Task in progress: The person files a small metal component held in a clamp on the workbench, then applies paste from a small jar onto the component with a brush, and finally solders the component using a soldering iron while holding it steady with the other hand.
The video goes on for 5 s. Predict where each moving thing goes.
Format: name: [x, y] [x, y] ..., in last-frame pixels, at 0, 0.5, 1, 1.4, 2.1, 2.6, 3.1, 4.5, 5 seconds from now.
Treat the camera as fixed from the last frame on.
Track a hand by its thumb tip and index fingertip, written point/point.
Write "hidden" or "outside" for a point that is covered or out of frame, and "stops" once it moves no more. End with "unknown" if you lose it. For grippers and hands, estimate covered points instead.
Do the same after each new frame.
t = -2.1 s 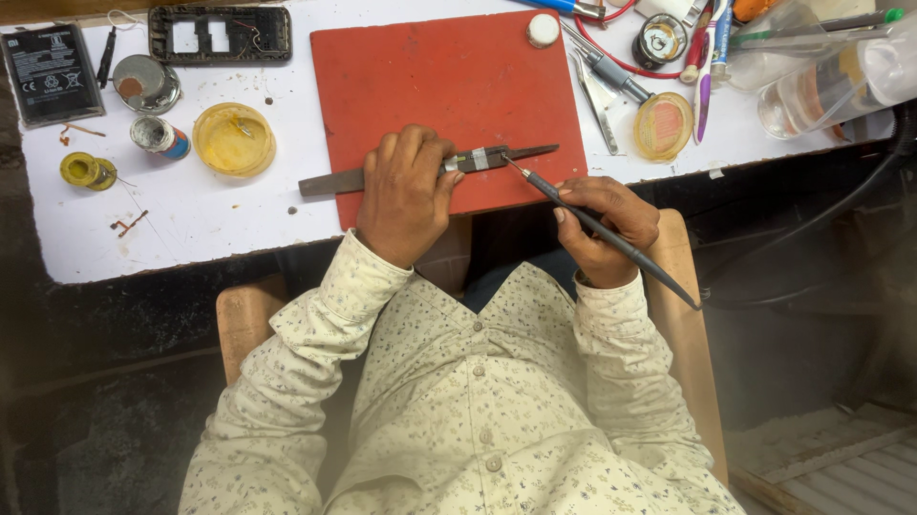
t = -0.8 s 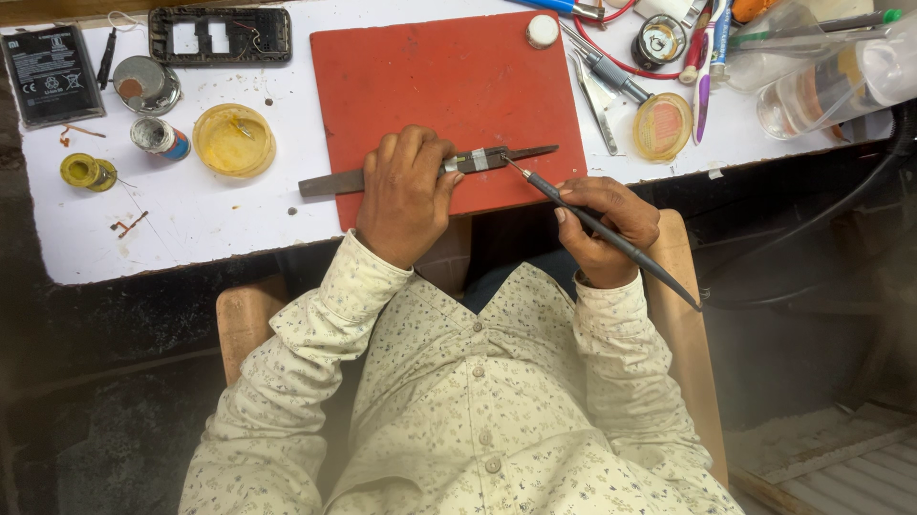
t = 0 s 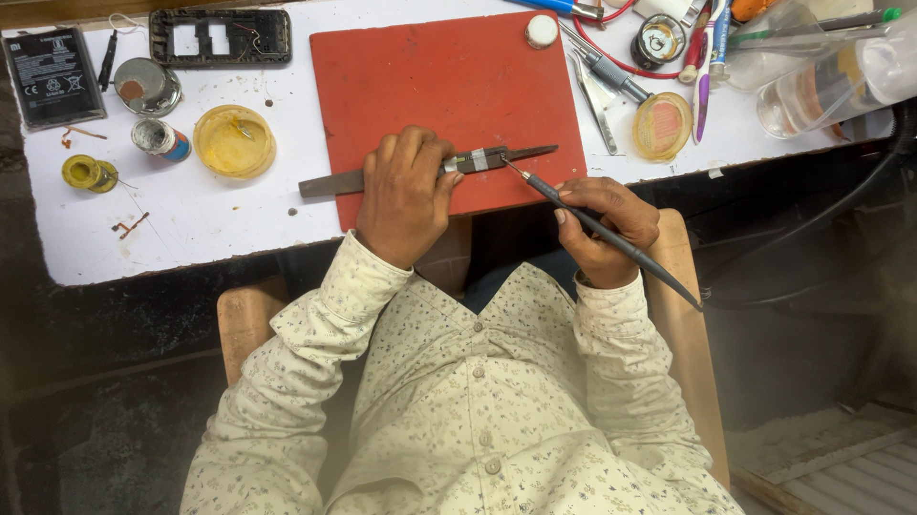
dark grey soldering iron: [590, 225] [592, 223] [591, 223] [590, 223] [616, 233] [606, 203] [599, 189] [592, 196] [591, 196]
right hand: [557, 206]/[566, 195] [558, 206]/[567, 194] [556, 204]/[567, 192] [556, 204]/[565, 191] [599, 224]/[607, 209] [583, 195]/[586, 179] [568, 175]/[573, 165] [563, 187]/[568, 174] [563, 189]/[568, 174]

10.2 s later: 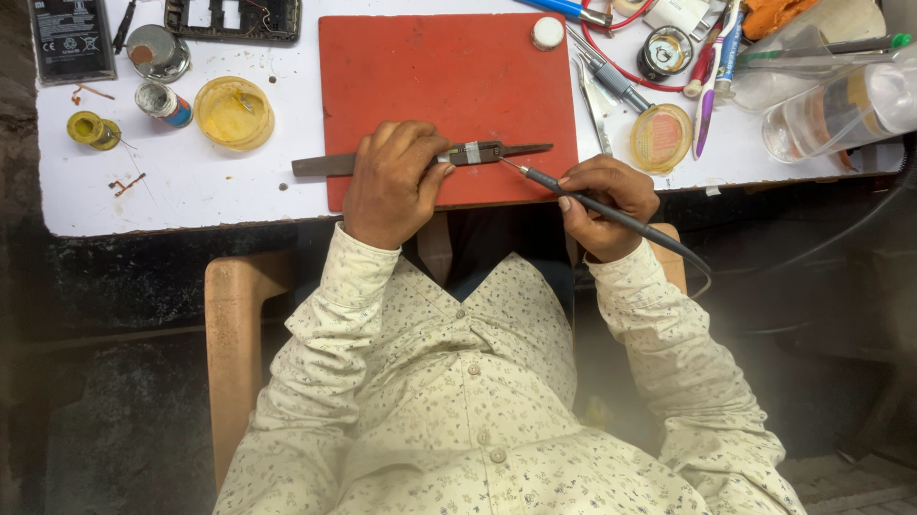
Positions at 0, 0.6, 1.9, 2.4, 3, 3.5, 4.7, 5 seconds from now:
dark grey soldering iron: [592, 205] [588, 204] [588, 204] [589, 204] [591, 203] [591, 203] [606, 186] [612, 178]
right hand: [562, 194]/[567, 181] [559, 194]/[564, 180] [558, 193]/[561, 179] [561, 194]/[564, 180] [560, 193]/[564, 178] [560, 193]/[564, 179] [586, 173]/[592, 163] [593, 165]/[600, 155]

